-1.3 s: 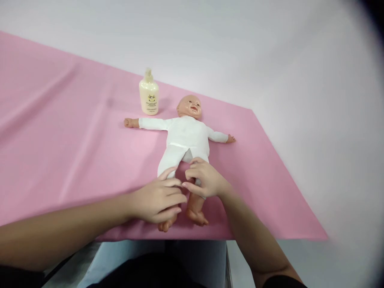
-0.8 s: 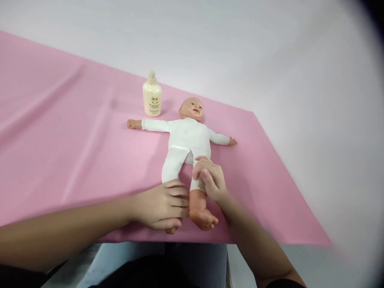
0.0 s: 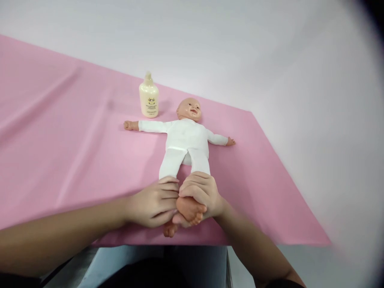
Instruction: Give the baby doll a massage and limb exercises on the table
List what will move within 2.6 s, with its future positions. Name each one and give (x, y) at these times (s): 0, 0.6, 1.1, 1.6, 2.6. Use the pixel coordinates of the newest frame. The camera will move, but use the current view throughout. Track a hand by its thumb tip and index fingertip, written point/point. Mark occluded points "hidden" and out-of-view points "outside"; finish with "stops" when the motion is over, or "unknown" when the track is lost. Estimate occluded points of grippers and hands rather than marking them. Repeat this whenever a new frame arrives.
left hand: (179, 210)/(187, 212) (178, 208)/(188, 210) (175, 202)/(185, 205) (176, 189)/(180, 193) (177, 171)/(183, 162)
right hand: (173, 220)/(180, 197) (189, 218)/(172, 207) (179, 207)/(180, 194) (180, 207)/(183, 210) (190, 174)/(184, 176)

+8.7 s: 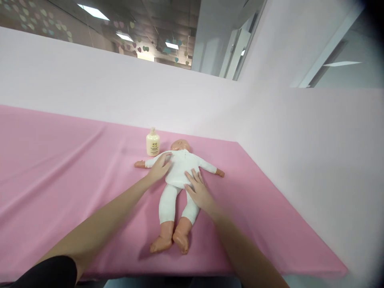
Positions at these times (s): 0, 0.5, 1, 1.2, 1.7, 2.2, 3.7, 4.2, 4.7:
left hand: (170, 162)/(172, 156) (160, 133)/(160, 126) (190, 159)/(190, 150) (190, 163)/(190, 154) (185, 173)/(183, 162) (184, 179)/(190, 172) (185, 172)/(192, 169) (179, 165)/(183, 159) (180, 168)/(179, 157)
right hand: (186, 185)/(186, 172) (186, 188)/(186, 173) (183, 191)/(180, 176) (183, 188)/(182, 175) (182, 179)/(190, 170) (175, 171)/(173, 162) (173, 177)/(169, 168) unknown

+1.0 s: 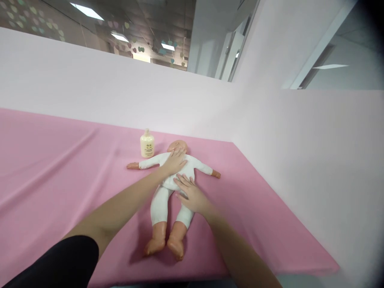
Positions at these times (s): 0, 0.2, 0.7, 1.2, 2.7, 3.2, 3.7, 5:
left hand: (185, 160)/(185, 151) (185, 165)/(185, 155) (180, 174)/(178, 163) (180, 181)/(185, 173) (180, 174)/(187, 170) (174, 167)/(178, 161) (175, 169)/(174, 158) (176, 171)/(180, 161)
right hand: (178, 194)/(174, 178) (178, 191)/(177, 177) (177, 181)/(185, 171) (170, 173)/(168, 164) (168, 179)/(164, 170) unknown

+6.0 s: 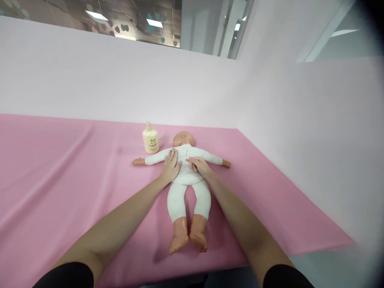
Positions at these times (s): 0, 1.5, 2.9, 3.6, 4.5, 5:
left hand: (181, 161)/(178, 151) (169, 157)/(166, 159) (175, 159)/(175, 151) (166, 156)/(164, 157) (187, 178)/(188, 176) (188, 176)/(187, 178)
right hand: (189, 157)/(190, 167) (204, 155)/(201, 154) (188, 159)/(188, 149) (203, 155)/(202, 153) (187, 174)/(184, 173) (189, 177)/(188, 177)

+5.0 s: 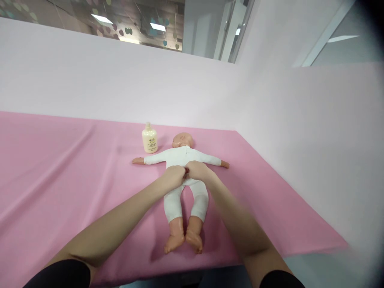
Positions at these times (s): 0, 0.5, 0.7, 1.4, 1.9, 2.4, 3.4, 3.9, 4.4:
left hand: (185, 176)/(185, 178) (185, 174)/(185, 176) (185, 174)/(186, 175) (183, 174)/(184, 176) (184, 170)/(184, 169) (184, 168)/(184, 168) (184, 163)/(184, 162) unknown
right hand: (187, 176)/(186, 176) (184, 176)/(183, 176) (183, 176)/(183, 176) (186, 174)/(184, 175) (191, 170)/(188, 168) (191, 167)/(187, 167) (189, 163)/(187, 160) (187, 158)/(185, 159) (188, 157)/(187, 158)

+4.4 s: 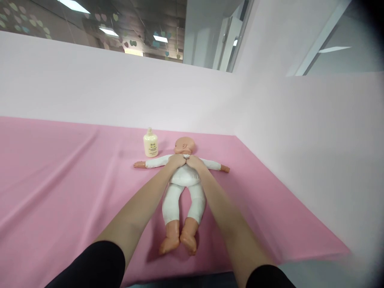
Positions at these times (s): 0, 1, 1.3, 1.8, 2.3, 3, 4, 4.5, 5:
left hand: (184, 159)/(184, 161) (184, 171)/(183, 165) (180, 178)/(181, 168) (175, 180)/(178, 175) (178, 179)/(179, 172) (179, 169)/(178, 168) (182, 165)/(180, 163) unknown
right hand: (188, 161)/(187, 162) (187, 171)/(187, 164) (191, 177)/(188, 170) (196, 176)/(191, 173) (194, 178)/(191, 173) (195, 172)/(192, 171) (193, 164)/(191, 162) (191, 160)/(190, 162) (190, 159)/(190, 161)

